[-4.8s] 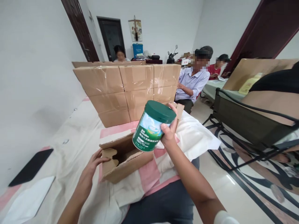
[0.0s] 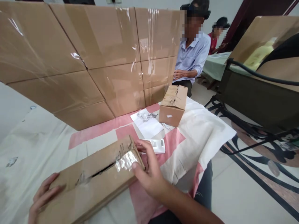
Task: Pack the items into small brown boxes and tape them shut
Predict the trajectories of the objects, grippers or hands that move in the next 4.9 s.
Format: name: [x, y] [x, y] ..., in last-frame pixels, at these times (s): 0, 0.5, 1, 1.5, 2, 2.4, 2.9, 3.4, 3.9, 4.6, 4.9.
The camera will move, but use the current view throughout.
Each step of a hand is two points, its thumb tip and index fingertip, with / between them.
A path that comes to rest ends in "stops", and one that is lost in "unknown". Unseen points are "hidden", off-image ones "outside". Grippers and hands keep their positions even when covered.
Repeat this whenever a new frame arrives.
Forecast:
long brown cardboard box: [93, 179] [91, 175] [89, 171] [89, 171] [89, 171] [89, 171] [89, 171] [89, 171] [89, 171] [89, 171] [92, 177]
white tape dispenser: [156, 146] [156, 146] [153, 149] [153, 153] [156, 155] [156, 154] [156, 154] [157, 155] [159, 155] [157, 153] [157, 153]
right hand: [133, 168]/[136, 142] [170, 138]/[161, 135] [161, 137]/[155, 140] [161, 142]/[156, 141] [161, 151]/[160, 143] [167, 157]/[171, 154] [163, 158]/[168, 163] [163, 162]/[170, 166] [164, 165]/[169, 166] [147, 208]/[141, 201] [121, 181]/[116, 155]

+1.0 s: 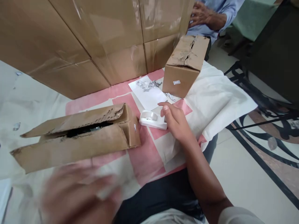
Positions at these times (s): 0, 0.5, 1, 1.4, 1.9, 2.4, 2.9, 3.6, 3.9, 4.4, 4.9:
long brown cardboard box: [82, 137] [82, 137] [82, 137] [82, 137] [82, 137] [82, 137] [82, 137] [82, 137] [84, 144] [90, 139] [91, 139]
white tape dispenser: [153, 119] [154, 124] [156, 126] [157, 126] [157, 126] [158, 127] [160, 127] [158, 125] stops
right hand: [164, 106]/[156, 111] [164, 112]/[157, 112] [163, 122]/[161, 114] [169, 129]/[174, 126] [165, 130]/[170, 135] [164, 134]/[171, 137] [165, 136]/[170, 138] [144, 174]/[138, 167] [111, 151]/[100, 123] [108, 134]/[94, 122] [108, 134]/[95, 127]

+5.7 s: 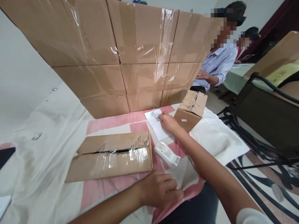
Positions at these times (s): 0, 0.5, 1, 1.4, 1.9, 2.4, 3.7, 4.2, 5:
crumpled bunch of label stickers: [157, 116] [157, 117] [158, 119] [158, 122] [156, 124] [156, 122] [159, 122] [160, 121] [164, 120]
left hand: [179, 191]/[175, 194] [176, 189]/[172, 192] [161, 143]/[162, 143] [159, 122]/[158, 119] [157, 121]/[158, 122] [155, 122]/[157, 124] [158, 124]/[160, 124] [159, 125]/[160, 125] [158, 124]/[158, 120]
right hand: [162, 120]/[158, 119] [159, 120]/[157, 119] [159, 119]/[161, 121] [161, 118]/[164, 122] [160, 119]/[163, 124] [161, 119]/[158, 120] [161, 120]/[162, 123] [162, 118]/[162, 121] [168, 112]/[169, 114]

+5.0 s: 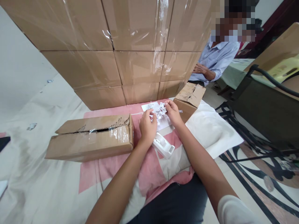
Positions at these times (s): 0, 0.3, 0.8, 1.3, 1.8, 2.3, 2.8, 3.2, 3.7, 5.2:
crumpled bunch of label stickers: [160, 111] [158, 110] [159, 108] [159, 108] [159, 108] [166, 105] [161, 112] [156, 113] [155, 113] [156, 110]
right hand: [164, 102]/[165, 106] [164, 101]/[165, 105] [165, 101]/[165, 105] [166, 101]/[165, 104] [167, 100]/[165, 103] [171, 99]/[172, 102] [165, 104]/[166, 98] [154, 112]/[153, 112] [155, 114]/[154, 117] [156, 114]/[155, 105]

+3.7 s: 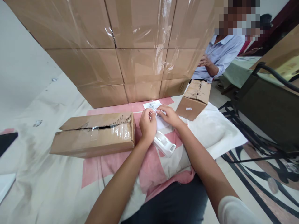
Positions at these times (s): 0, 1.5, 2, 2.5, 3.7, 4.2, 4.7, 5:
crumpled bunch of label stickers: [157, 112] [156, 109] [155, 108] [156, 108] [162, 103] stops
small blue-edged white label: hidden hidden [178, 133] [170, 133] [185, 138] [183, 137] [183, 138] [177, 139]
right hand: [156, 112]/[156, 115] [157, 113]/[156, 103] [158, 113]/[157, 104] [158, 113]/[157, 104] [165, 106]/[165, 100] unknown

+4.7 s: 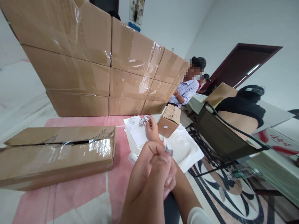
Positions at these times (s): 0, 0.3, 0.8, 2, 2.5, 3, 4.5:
long brown cardboard box: [61, 154] [61, 154] [61, 154] [61, 154] [61, 154] [61, 154] [66, 157]
crumpled bunch of label stickers: [145, 120] [146, 120] [147, 118] [150, 133] [144, 141] stops
small blue-edged white label: [169, 151] [166, 152] [164, 146] [125, 190] [118, 177] [118, 182] [98, 173]
left hand: [165, 148]/[157, 170] [164, 146]/[159, 161] [169, 137]/[154, 154] [124, 187]/[119, 188] [117, 177]/[114, 181] [111, 182]/[112, 179] [34, 160]/[45, 157]
right hand: [147, 123]/[146, 117] [149, 122]/[148, 117] [150, 122]/[149, 115] [155, 132]/[153, 130] [158, 131]/[153, 131] [126, 179]/[123, 182] [98, 170]/[106, 168]

